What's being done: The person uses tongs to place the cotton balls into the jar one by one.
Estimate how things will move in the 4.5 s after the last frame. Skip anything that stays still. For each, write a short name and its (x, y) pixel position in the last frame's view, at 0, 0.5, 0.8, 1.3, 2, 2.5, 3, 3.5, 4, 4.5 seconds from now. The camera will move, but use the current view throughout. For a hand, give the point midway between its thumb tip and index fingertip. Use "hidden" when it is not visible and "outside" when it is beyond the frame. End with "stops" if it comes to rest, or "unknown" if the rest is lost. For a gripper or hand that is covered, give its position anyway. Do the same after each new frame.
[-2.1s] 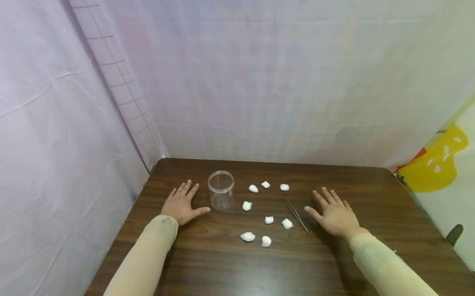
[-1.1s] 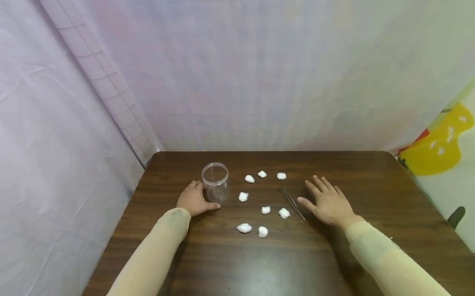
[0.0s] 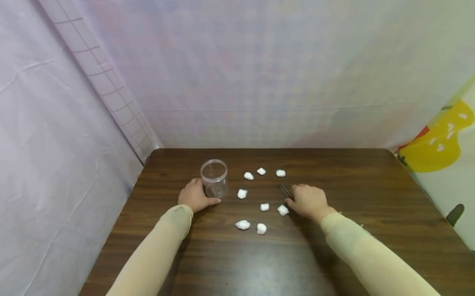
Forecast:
metal tweezers: (287, 195) (287, 192) (291, 191) (298, 191) (297, 206) (294, 208) (292, 208) (293, 206) (291, 199) (277, 181)
white cotton ball: (283, 210) (283, 210) (283, 210) (283, 210) (283, 210) (283, 210) (283, 211) (283, 208) (280, 202) (266, 184)
right hand: (297, 198) (298, 197) (301, 194) (307, 191) (305, 206) (304, 208) (307, 209) (309, 203) (304, 199) (293, 183)

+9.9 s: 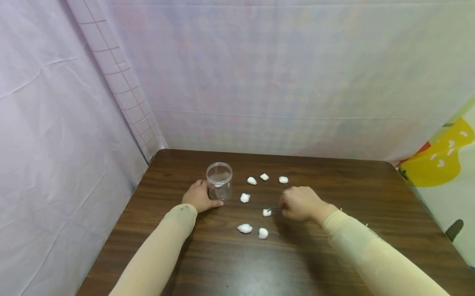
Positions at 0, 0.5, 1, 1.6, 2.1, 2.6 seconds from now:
metal tweezers: (278, 209) (277, 209) (277, 209) (279, 206) (275, 189) (252, 165)
white cotton ball: (266, 212) (267, 212) (266, 212) (268, 209) (262, 191) (240, 167)
right hand: (291, 209) (290, 209) (292, 209) (293, 206) (288, 190) (265, 168)

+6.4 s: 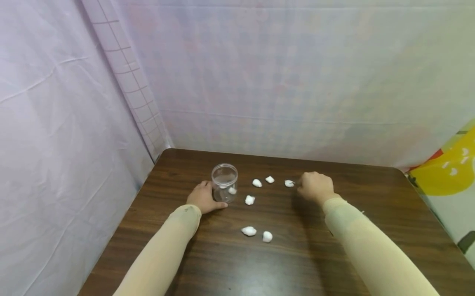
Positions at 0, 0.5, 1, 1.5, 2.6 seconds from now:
metal tweezers: (298, 182) (298, 183) (300, 183) (298, 178) (249, 164)
white cotton ball: (289, 183) (289, 183) (290, 182) (288, 178) (237, 163)
right hand: (308, 188) (309, 188) (310, 187) (310, 184) (266, 168)

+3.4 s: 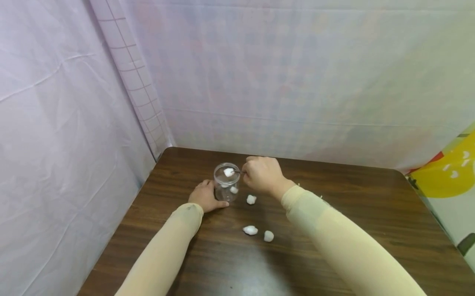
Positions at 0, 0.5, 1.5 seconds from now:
white cotton ball: (229, 172) (228, 173) (225, 197)

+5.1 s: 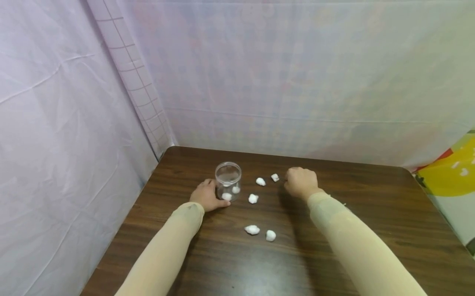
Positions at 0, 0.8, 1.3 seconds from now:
metal tweezers: (284, 178) (281, 171) (264, 162)
white cotton ball: (275, 178) (271, 170) (252, 159)
right hand: (297, 182) (296, 177) (278, 166)

